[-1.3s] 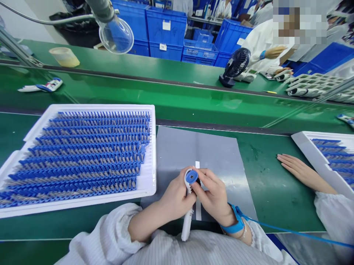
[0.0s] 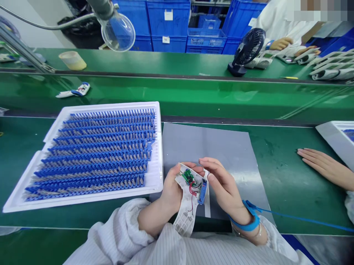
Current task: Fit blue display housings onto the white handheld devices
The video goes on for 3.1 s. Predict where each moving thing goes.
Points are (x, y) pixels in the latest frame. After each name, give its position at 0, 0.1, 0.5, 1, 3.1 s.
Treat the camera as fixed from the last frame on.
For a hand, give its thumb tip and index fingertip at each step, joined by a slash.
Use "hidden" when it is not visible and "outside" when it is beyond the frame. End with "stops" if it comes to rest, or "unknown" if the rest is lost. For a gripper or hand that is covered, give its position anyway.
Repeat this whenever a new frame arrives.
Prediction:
white handheld device with blue cap and exposed circuit board: (190, 196) (190, 196) (191, 198) (187, 192) (202, 181)
left hand: (181, 162)/(191, 166) (180, 162)/(191, 165) (180, 161)/(194, 167) (171, 183)/(183, 167) (179, 179)/(183, 158)
right hand: (210, 174)/(202, 165) (210, 175)/(203, 166) (192, 172)/(185, 171) (186, 183)/(175, 177) (203, 172)/(193, 171)

